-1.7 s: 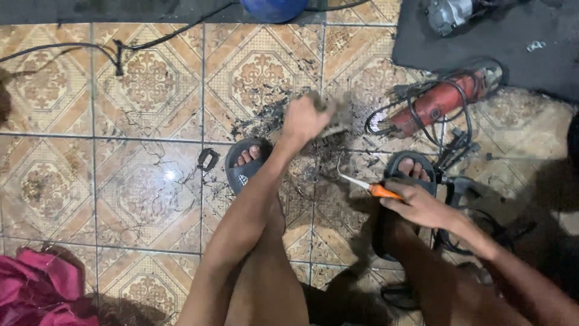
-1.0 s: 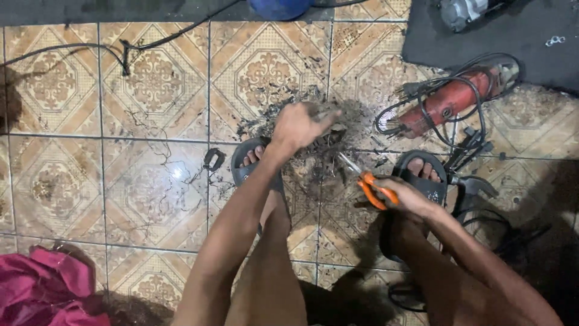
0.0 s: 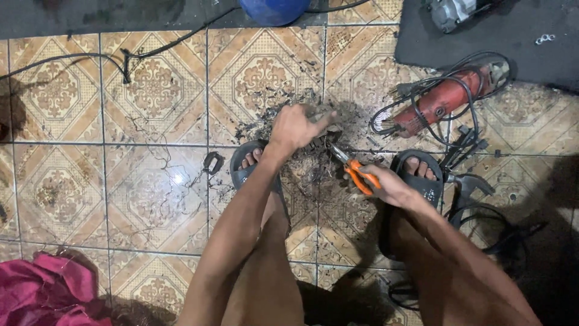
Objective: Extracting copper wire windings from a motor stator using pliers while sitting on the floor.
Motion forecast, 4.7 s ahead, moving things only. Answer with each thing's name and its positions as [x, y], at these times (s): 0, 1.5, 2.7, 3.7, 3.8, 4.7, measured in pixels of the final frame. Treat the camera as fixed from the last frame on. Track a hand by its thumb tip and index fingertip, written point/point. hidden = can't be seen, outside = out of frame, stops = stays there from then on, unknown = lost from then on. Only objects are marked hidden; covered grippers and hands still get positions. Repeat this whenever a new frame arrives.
orange-handled needle-nose pliers: [353, 167] [360, 162] [353, 158] [350, 146] stops
right hand: [360, 170]/[355, 168] [359, 170]/[359, 171] [352, 165]/[357, 163] [353, 162]/[357, 152] [350, 165]/[352, 155] [350, 163]/[356, 159]

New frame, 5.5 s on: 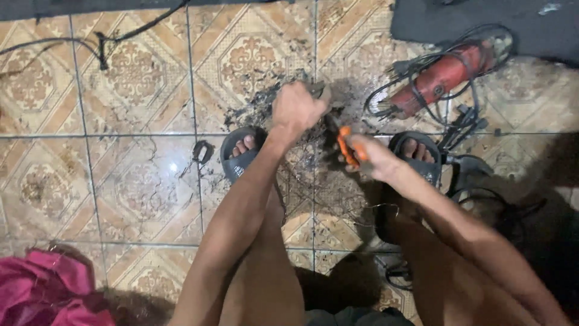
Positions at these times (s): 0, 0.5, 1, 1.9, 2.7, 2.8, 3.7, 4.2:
orange-handled needle-nose pliers: [343, 135] [340, 125] [337, 133] [337, 129] hidden hidden [332, 130] [336, 120]
left hand: [319, 103]/[311, 109] [316, 105]/[310, 109] [322, 97]/[310, 112] [323, 86]/[306, 107] [326, 88]/[310, 109] [325, 86]/[310, 110] [318, 84]/[304, 101] [322, 82]/[308, 104]
right hand: [341, 136]/[341, 142] [344, 142]/[349, 134] [338, 144]/[344, 143] [343, 148]/[347, 132] [332, 145]/[340, 125] [338, 146]/[339, 120] [332, 137]/[328, 138] [342, 133]/[345, 123]

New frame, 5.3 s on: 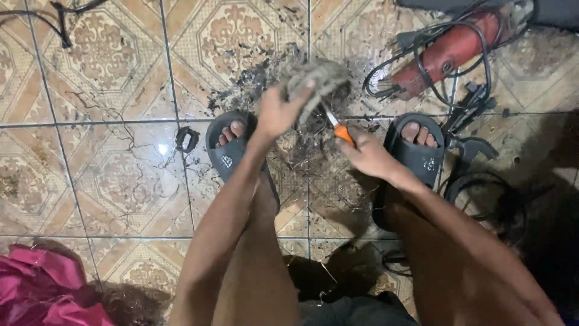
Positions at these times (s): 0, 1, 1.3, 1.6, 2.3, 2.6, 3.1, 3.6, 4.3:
orange-handled needle-nose pliers: [340, 130] [347, 123] [348, 137] [357, 136] [331, 115] [330, 116] [337, 118] [330, 117] [332, 120]
left hand: [314, 86]/[302, 89] [317, 74]/[296, 67] [313, 81]/[296, 93] [304, 83]/[287, 90] [316, 79]/[300, 89] [315, 76]/[298, 79] [316, 75]/[299, 89] [321, 73]/[302, 94] [318, 71]/[301, 91]
right hand: [337, 144]/[339, 145] [352, 136]/[343, 127] [358, 146]/[344, 148] [366, 138]/[348, 140] [332, 121]/[328, 126] [331, 127]/[331, 120] [342, 123]/[336, 120] [328, 133]/[336, 120] [331, 130]/[332, 123]

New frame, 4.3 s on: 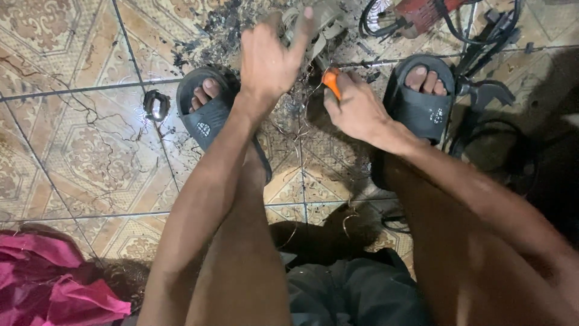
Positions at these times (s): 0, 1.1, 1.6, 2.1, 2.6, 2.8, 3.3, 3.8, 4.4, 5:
orange-handled needle-nose pliers: [329, 78] [364, 115] [348, 108] [380, 97] [475, 77] [506, 81] [453, 114] [422, 120] [314, 69] [324, 67]
round gray metal motor stator: [313, 30] [309, 36] [301, 40] [297, 45] [275, 55] [274, 54] [284, 50] [285, 15] [287, 5] [292, 13]
left hand: [307, 14]/[288, 43] [290, 18]/[282, 40] [278, 26]/[279, 49] outside [240, 17]/[249, 26] [242, 42]/[205, 19] [286, 29]/[282, 10] [280, 2]/outside outside outside
right hand: [329, 91]/[330, 82] [375, 130]/[364, 121] [359, 124]/[346, 115] [395, 108]/[385, 103] [479, 101]/[461, 75] [519, 106]/[493, 77] [466, 133]/[452, 118] [425, 145]/[419, 125] [321, 95]/[323, 75] [329, 94]/[329, 85]

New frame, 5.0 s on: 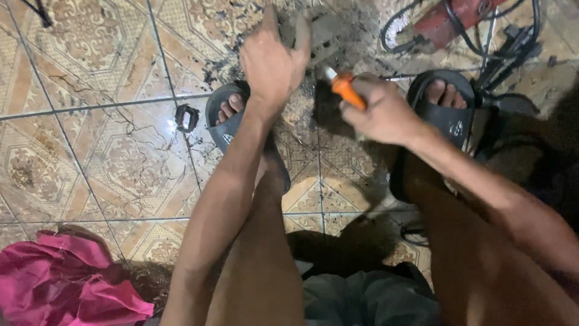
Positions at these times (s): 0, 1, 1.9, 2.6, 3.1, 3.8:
orange-handled needle-nose pliers: [342, 85] [378, 110] [352, 81] [346, 84] [351, 100] [372, 94]
round gray metal motor stator: [312, 38] [333, 43] [333, 36] [333, 35] [332, 33] [338, 39]
left hand: [303, 16]/[274, 4] [340, 22]/[313, 10] [343, 17]/outside [348, 22]/outside [347, 20]/[323, 17] [340, 21]/[329, 9]
right hand: [346, 110]/[346, 102] [381, 135]/[380, 125] [353, 103]/[363, 90] [361, 82]/[338, 89] [355, 120]/[353, 107] [378, 107]/[368, 101]

